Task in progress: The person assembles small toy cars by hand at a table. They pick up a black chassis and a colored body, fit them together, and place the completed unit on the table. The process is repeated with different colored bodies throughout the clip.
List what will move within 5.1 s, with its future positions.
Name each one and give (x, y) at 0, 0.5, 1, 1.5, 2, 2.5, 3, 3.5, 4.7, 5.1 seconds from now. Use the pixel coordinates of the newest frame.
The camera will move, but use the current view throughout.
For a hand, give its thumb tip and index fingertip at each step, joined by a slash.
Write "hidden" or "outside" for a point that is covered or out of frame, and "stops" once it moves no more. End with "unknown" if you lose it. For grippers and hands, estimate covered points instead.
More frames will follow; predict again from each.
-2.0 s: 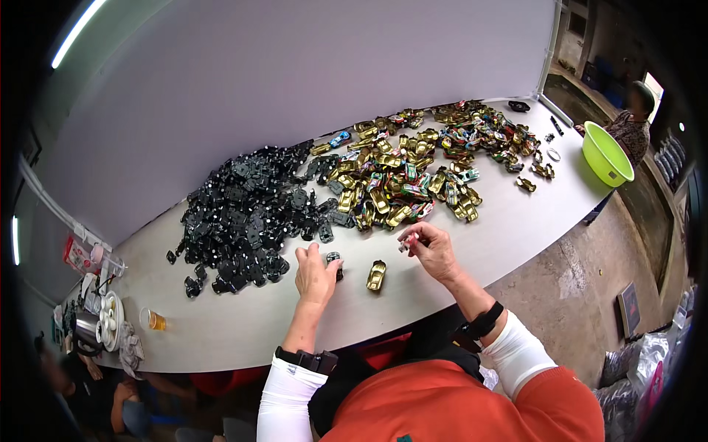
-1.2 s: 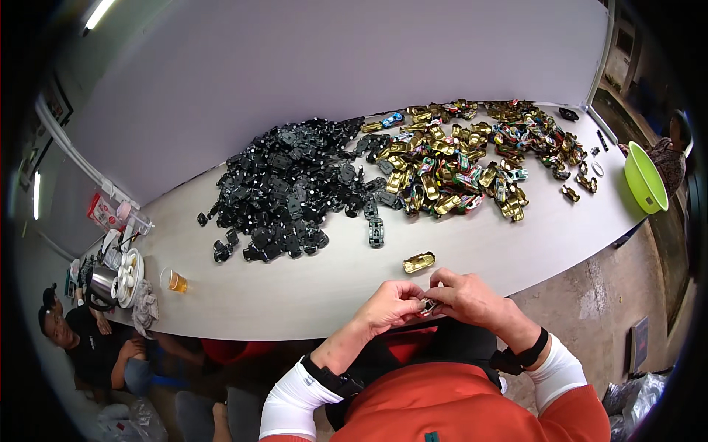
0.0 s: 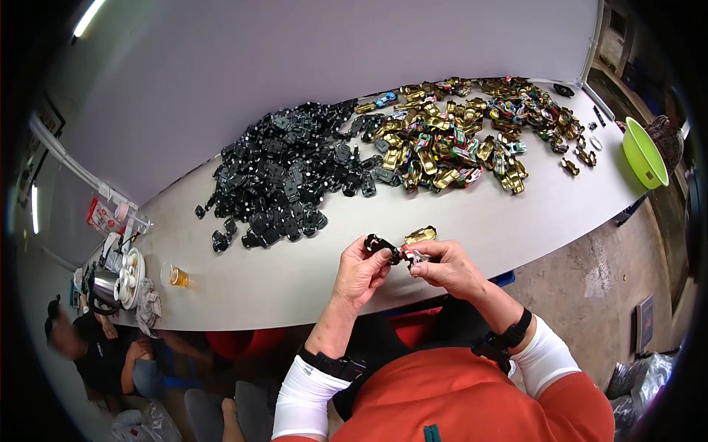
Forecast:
red and white toy car body: (414, 257) (398, 262) (402, 262) (402, 263) (397, 265) (390, 277) (396, 286) (395, 286) (394, 275) (394, 275)
black toy car chassis: (382, 249) (361, 265) (364, 273) (370, 274) (375, 270) (377, 283) (382, 290) (380, 290) (384, 275) (376, 270)
small black-handled screwdriver: hidden hidden hidden hidden hidden hidden hidden hidden (423, 279) (409, 286)
left hand: (389, 250)/(383, 248) (366, 268)/(373, 248) (370, 275)/(376, 259) (380, 278)/(382, 262) (390, 280)/(394, 264) (390, 287)/(397, 271) (394, 297)/(402, 275) (398, 296)/(409, 274) (386, 275)/(386, 270) (374, 274)/(378, 271)
right hand: (411, 269)/(402, 254) (402, 271)/(390, 257) (402, 276)/(400, 263) (401, 277)/(401, 263) (402, 282)/(401, 258) (404, 296)/(389, 261) (402, 307)/(390, 265) (406, 305)/(391, 269) (408, 290)/(402, 272) (411, 282)/(399, 271)

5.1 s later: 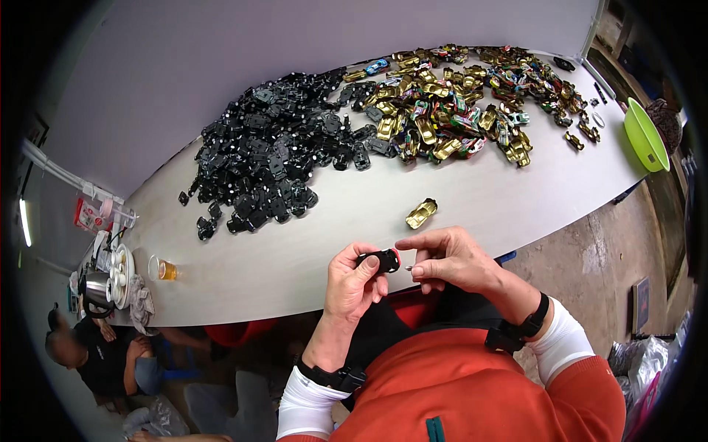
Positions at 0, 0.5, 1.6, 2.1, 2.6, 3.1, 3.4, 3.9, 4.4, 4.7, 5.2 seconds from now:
red and white toy car body: (394, 256) (389, 254) (394, 265) (402, 270) (401, 275) (404, 278) (412, 310) hidden hidden hidden hidden
black toy car chassis: (378, 262) (383, 261) (389, 272) (398, 276) (397, 279) (400, 283) (411, 312) hidden hidden hidden hidden
green toy car body with gold inside: (421, 213) (421, 213) (421, 213) (421, 213) (421, 213) (421, 213) (421, 213) (419, 215) (431, 224) stops
black toy car chassis: hidden hidden hidden hidden hidden hidden hidden hidden (303, 195) (373, 233) (402, 284)
small black-handled screwdriver: (412, 269) (421, 253) (415, 270) (427, 263) (422, 269) (426, 271) hidden hidden hidden hidden hidden
left hand: (372, 256)/(375, 253) (385, 256)/(383, 253) (394, 274)/(400, 269) (403, 280)/(409, 274) (403, 283)/(409, 278) (406, 285)/(412, 282) (414, 306)/(416, 307) (396, 318)/(399, 310) (305, 200)/(290, 194) (379, 243)/(366, 230) (394, 281)/(407, 273)
right hand: (414, 265)/(399, 252) (407, 260)/(404, 258) (418, 273)/(408, 267) (414, 272)/(411, 272) (411, 276)/(412, 274) (415, 277)/(415, 278) (469, 210)/(465, 210) (429, 218)/(426, 214) (437, 204)/(435, 193) (435, 218)/(433, 211) (403, 272)/(397, 268)

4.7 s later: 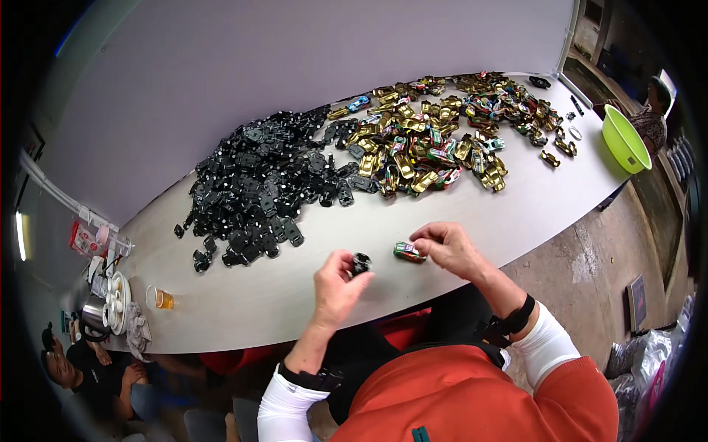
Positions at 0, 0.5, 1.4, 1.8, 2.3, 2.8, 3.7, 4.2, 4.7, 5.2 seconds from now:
green toy car body with gold inside: (409, 252) (409, 252) (390, 269) (384, 273) (371, 285) (374, 287) (376, 292) (380, 295) (383, 292) (369, 280)
black toy car chassis: (358, 264) (387, 309) (355, 280) (361, 282) (363, 284) (368, 288) (371, 294) (375, 297) (379, 296) (372, 288)
left hand: (365, 273)/(352, 261) (379, 307)/(392, 299) (351, 286)/(354, 269) (359, 289)/(359, 270) (373, 298)/(368, 275) (379, 301)/(372, 276) (390, 302)/(380, 272) (398, 310)/(384, 279) (403, 307)/(388, 287) (370, 287)/(368, 280)
right hand: (415, 248)/(414, 241) (387, 298)/(382, 295) (387, 281)/(391, 267) (383, 285)/(389, 269) (380, 300)/(373, 274) (384, 301)/(377, 278) (392, 302)/(373, 277) (397, 309)/(375, 282) (397, 312)/(374, 278) (389, 308)/(379, 283)

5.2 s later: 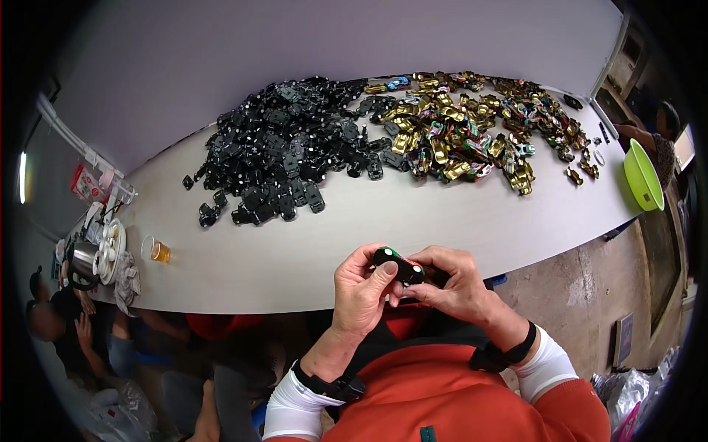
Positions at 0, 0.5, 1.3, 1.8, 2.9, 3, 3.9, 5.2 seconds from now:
green toy car body with gold inside: (396, 257) (398, 271) (396, 271) (391, 279) (396, 273) (396, 272) (379, 255) (398, 272)
black toy car chassis: (397, 266) (391, 278) (388, 277) (383, 285) (389, 279) (389, 279) (376, 267) (393, 278)
small black-handled screwdriver: hidden hidden (411, 279) (408, 288) hidden hidden (415, 264) hidden
left hand: (396, 264)/(395, 257) (400, 280)/(399, 267) (383, 277)/(394, 266) (389, 283)/(392, 275) (398, 277)/(399, 273) (398, 276)/(399, 273) (381, 262)/(384, 253) (398, 281)/(405, 271)
right hand: (411, 290)/(406, 262) (416, 281)/(415, 269) (410, 280)/(405, 274) (409, 291)/(398, 284) (407, 276)/(409, 271) (410, 274)/(410, 271) (419, 262)/(408, 263) (413, 274)/(409, 271)

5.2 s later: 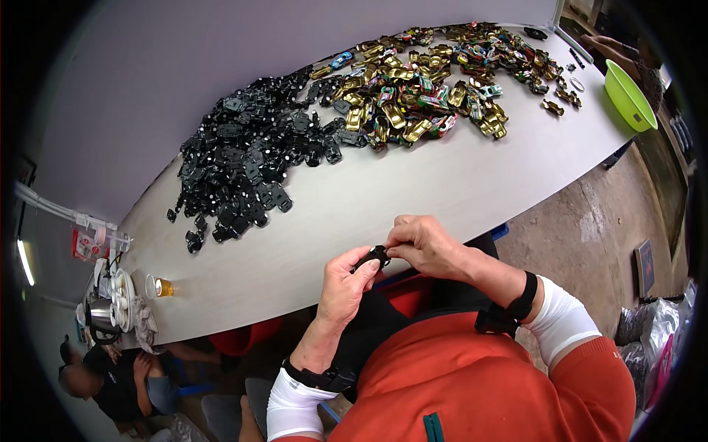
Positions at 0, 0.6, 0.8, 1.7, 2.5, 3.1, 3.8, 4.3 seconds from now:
green toy car body with gold inside: hidden hidden hidden (393, 211) (384, 211) (359, 229) (360, 232) (348, 249)
black toy car chassis: hidden hidden hidden (312, 232) (328, 246) (334, 240) (332, 247) (337, 251)
left hand: (377, 261)/(383, 249) (405, 316)/(405, 295) (343, 270)/(347, 259) (304, 234)/(310, 211) (316, 249)/(326, 226) (330, 252)/(327, 229) (331, 256)/(329, 232) (350, 264)/(342, 238)
right hand: (392, 250)/(386, 248) (426, 154)/(424, 147) (425, 140)/(419, 139) (384, 187)/(381, 178) (391, 223)/(387, 209) (359, 232)/(354, 236) (360, 245)/(355, 231) (364, 262)/(334, 236)

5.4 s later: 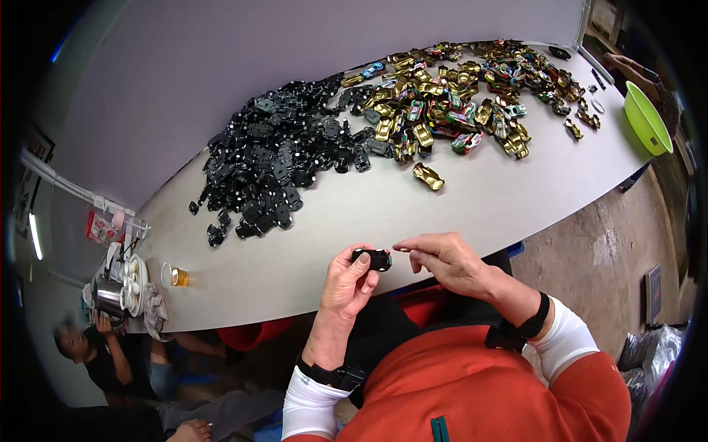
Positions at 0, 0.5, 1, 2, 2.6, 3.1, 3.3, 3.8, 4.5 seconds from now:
black toy car chassis: (372, 260) (377, 263) (374, 252) (385, 264) (390, 271) (392, 268) (393, 268) hidden hidden
small black-handled screwdriver: (404, 251) (406, 261) (404, 253) (413, 252) (417, 260) (409, 259) (425, 245) (462, 211) hidden
left hand: (366, 251)/(370, 247) (370, 252)/(374, 252) (370, 243)/(370, 244) (389, 261)/(392, 254) (396, 270)/(400, 262) (397, 266)/(401, 262) (398, 267)/(403, 263) (420, 302)/(421, 302) (358, 217)/(354, 207)
right hand: (409, 258)/(400, 255) (402, 266)/(397, 264) (406, 257)/(395, 255) (414, 253)/(410, 255) (412, 267)/(412, 267) (413, 262)/(410, 265) (410, 262)/(409, 265) (459, 196)/(456, 198) (439, 184)/(436, 170)

